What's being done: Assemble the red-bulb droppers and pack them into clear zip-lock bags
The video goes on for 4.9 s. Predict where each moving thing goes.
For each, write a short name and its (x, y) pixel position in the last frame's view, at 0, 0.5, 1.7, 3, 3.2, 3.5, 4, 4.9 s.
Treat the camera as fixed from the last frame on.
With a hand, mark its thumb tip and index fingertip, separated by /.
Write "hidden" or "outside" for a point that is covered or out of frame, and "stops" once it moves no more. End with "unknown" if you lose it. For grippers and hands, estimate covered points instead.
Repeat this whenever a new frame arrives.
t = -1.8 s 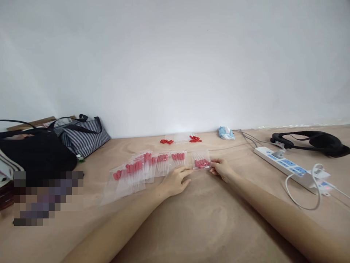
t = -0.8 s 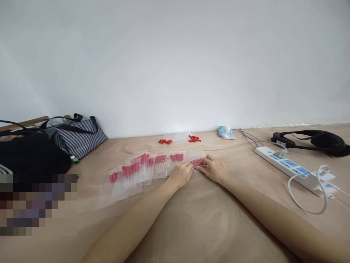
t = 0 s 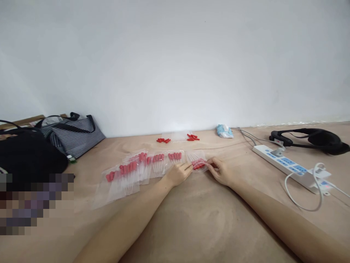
clear zip bag of red-bulb droppers: (197, 161) (196, 161) (194, 159) (204, 158) (204, 157) (208, 157) stops
clear zip bag of red-bulb droppers: (175, 159) (175, 159) (175, 159) (175, 159) (176, 159) (177, 145) (178, 166) (178, 166)
left hand: (191, 170)/(194, 169) (187, 170)/(187, 172) (189, 169)/(189, 170) (171, 150)/(170, 148) (172, 147)/(172, 145) (172, 139)/(173, 138) (174, 177)/(179, 176) (172, 177)/(175, 178)
right hand: (207, 167)/(206, 167) (209, 170)/(204, 171) (192, 169)/(193, 171) (205, 175)/(200, 167) (205, 170)/(199, 163) (194, 161)/(195, 149) (194, 175)/(190, 176) (184, 176)/(183, 176)

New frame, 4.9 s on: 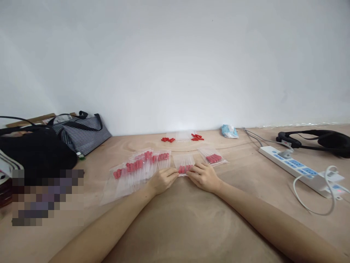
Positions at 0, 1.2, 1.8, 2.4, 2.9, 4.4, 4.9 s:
clear zip bag of red-bulb droppers: (184, 164) (199, 157) (211, 156) stops
clear zip bag of red-bulb droppers: (164, 161) (163, 161) (181, 168) (181, 166) (182, 162) (179, 161) (182, 162)
left hand: (177, 176)/(180, 177) (173, 171)/(169, 161) (168, 171)/(176, 169) (178, 176)/(183, 174) (174, 171)/(178, 170) (183, 173)/(186, 173) (173, 168)/(174, 169)
right hand: (189, 175)/(188, 175) (208, 159)/(204, 160) (214, 164)/(213, 161) (192, 172)/(194, 175) (194, 171)/(193, 172) (187, 172)/(186, 174) (196, 166)/(193, 168)

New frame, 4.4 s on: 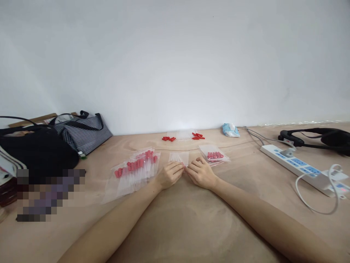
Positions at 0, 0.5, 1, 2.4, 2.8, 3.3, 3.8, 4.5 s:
clear zip bag of red-bulb droppers: (179, 160) (183, 160) (192, 156) (201, 155) stops
clear zip bag of red-bulb droppers: (136, 173) (136, 173) (136, 171) (186, 168) (180, 166) (179, 163) stops
left hand: (183, 172)/(186, 172) (174, 167)/(175, 168) (163, 163)/(161, 156) (179, 168)/(189, 168) (177, 175)/(181, 168) (170, 176)/(177, 163) (177, 174)/(180, 172) (182, 172)/(184, 171)
right hand: (188, 170)/(187, 173) (197, 165)/(194, 167) (201, 158)/(200, 160) (194, 168)/(188, 159) (188, 170)/(184, 168) (189, 171)/(188, 174) (189, 171)/(189, 173) (188, 169)/(189, 171)

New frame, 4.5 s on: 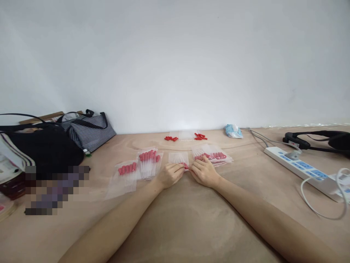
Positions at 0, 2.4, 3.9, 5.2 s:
clear zip bag of red-bulb droppers: (179, 162) (185, 153) stops
clear zip bag of red-bulb droppers: (147, 162) (148, 158) (182, 172) (181, 170)
left hand: (184, 171)/(186, 171) (151, 155)/(149, 153) (172, 183)/(175, 183) (183, 180)/(185, 180)
right hand: (190, 169)/(191, 171) (186, 162)/(187, 162) (195, 180)/(194, 182) (189, 177)/(187, 179)

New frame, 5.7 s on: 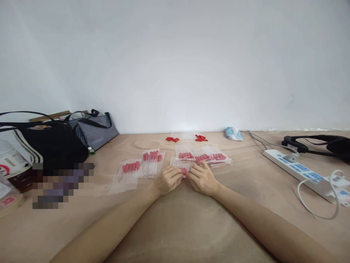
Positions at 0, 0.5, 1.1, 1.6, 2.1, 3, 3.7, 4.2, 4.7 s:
clear zip bag of red-bulb droppers: (182, 168) (181, 168) (181, 169) (167, 173) (175, 153) stops
clear zip bag of red-bulb droppers: (149, 162) (149, 162) (149, 162) (149, 162) (149, 162) (157, 161) (183, 177) stops
left hand: (182, 176)/(185, 178) (177, 176)/(179, 177) (172, 179)/(174, 179) (166, 170)/(164, 164) (175, 152)/(172, 148) (162, 151)/(164, 150) (181, 189)/(184, 179) (179, 194)/(184, 178) (176, 188)/(183, 182)
right hand: (189, 176)/(187, 177) (191, 174)/(190, 178) (190, 174)/(193, 179) (187, 187)/(183, 174) (191, 182)/(189, 181) (192, 170)/(191, 163) (189, 181)/(184, 180) (191, 192)/(184, 185) (184, 186)/(183, 183)

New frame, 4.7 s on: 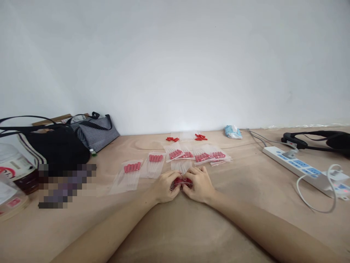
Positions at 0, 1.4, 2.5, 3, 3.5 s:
left hand: (177, 186)/(183, 181) (174, 185)/(173, 187) (186, 180)/(186, 181) (174, 180)/(173, 183) (174, 175)/(170, 164)
right hand: (184, 184)/(183, 181) (197, 180)/(197, 183) (189, 178)/(190, 180) (191, 177)/(194, 181) (188, 185)/(190, 186)

